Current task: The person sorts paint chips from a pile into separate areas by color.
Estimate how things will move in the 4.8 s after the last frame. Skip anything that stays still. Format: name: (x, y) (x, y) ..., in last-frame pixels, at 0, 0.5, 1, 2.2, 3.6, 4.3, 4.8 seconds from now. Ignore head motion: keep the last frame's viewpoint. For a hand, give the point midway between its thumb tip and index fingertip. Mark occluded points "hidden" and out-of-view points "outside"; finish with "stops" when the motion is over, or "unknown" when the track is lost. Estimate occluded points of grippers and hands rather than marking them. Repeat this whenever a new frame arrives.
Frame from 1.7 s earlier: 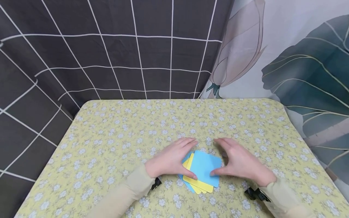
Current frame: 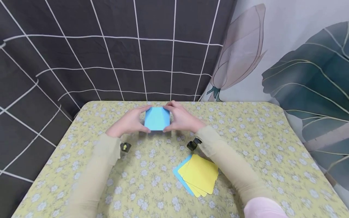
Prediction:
blue square paint chip: (157, 119) (155, 126) stops
yellow square paint chip: (201, 174) (201, 174) (201, 174) (202, 172) (200, 137) (195, 126) (197, 128)
left hand: (153, 119) (150, 125) (167, 129) (198, 169) (194, 138) (192, 127) (192, 128)
right hand: (165, 119) (162, 126) (176, 123) (207, 177) (208, 139) (202, 127) (201, 127)

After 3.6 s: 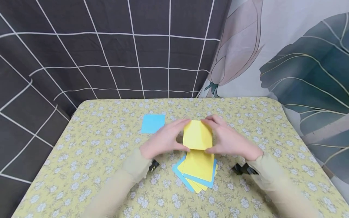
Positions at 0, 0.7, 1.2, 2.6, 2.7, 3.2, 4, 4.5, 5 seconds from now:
yellow square paint chip: (197, 135) (193, 124) (194, 126) (194, 126) (194, 126) (194, 126) (194, 126) hidden hidden
yellow square paint chip: (198, 165) (198, 165) (198, 165) (199, 164) (199, 164) (199, 157) (194, 120) (193, 123) (195, 124)
left hand: (193, 135) (190, 125) (190, 126) (194, 165) (194, 164) (194, 155) (189, 120) (189, 124) (189, 122)
right hand: (206, 136) (200, 124) (200, 124) (208, 169) (208, 169) (208, 159) (202, 120) stops

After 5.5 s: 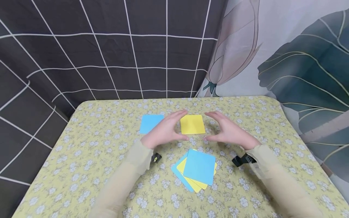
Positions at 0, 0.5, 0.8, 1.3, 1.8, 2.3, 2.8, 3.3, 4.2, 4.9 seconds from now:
blue square paint chip: (200, 167) (200, 167) (200, 167) (200, 167) (200, 167) (197, 162) (169, 136) (150, 118) (151, 124) (152, 124)
left hand: (191, 125) (193, 136) (193, 143) (196, 158) (196, 164) (194, 160) (167, 136) (148, 116) (150, 122) (152, 120)
right hand: (207, 126) (210, 137) (210, 142) (208, 155) (207, 169) (205, 163) (178, 136) (159, 117) (158, 123) (159, 122)

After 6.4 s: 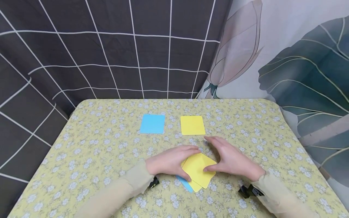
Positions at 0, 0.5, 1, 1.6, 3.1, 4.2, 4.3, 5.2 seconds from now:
yellow square paint chip: (199, 169) (200, 169) (200, 168) (201, 167) (194, 116) (195, 122) stops
left hand: (198, 166) (199, 166) (199, 165) (198, 165) (192, 115) (193, 127) (193, 131) (197, 163)
right hand: (207, 153) (208, 167) (207, 171) (208, 170) (200, 117) (203, 128) (205, 132) (207, 168)

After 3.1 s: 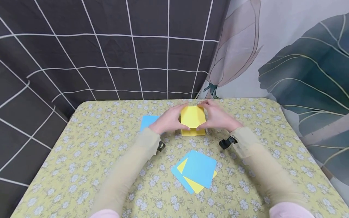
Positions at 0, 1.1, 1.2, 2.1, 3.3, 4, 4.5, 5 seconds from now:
yellow square paint chip: (193, 117) (192, 125) stops
blue square paint chip: (200, 169) (200, 169) (200, 169) (202, 170) (183, 147) (151, 116) (151, 124) (152, 124)
left hand: (191, 116) (192, 128) (193, 132) (197, 164) (180, 145) (147, 115) (149, 124) (157, 125)
right hand: (200, 118) (203, 128) (204, 132) (207, 169) (192, 147) (160, 116) (158, 124) (164, 118)

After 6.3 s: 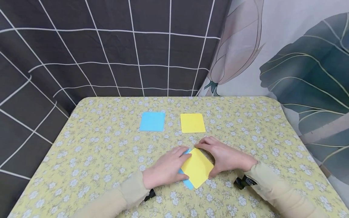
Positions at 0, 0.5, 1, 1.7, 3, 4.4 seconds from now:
yellow square paint chip: (197, 168) (194, 166) (194, 166) (192, 155) (193, 122) (193, 123)
left hand: (192, 167) (190, 166) (190, 165) (188, 156) (192, 122) (193, 168)
right hand: (203, 163) (200, 163) (200, 164) (200, 157) (201, 122) (202, 156)

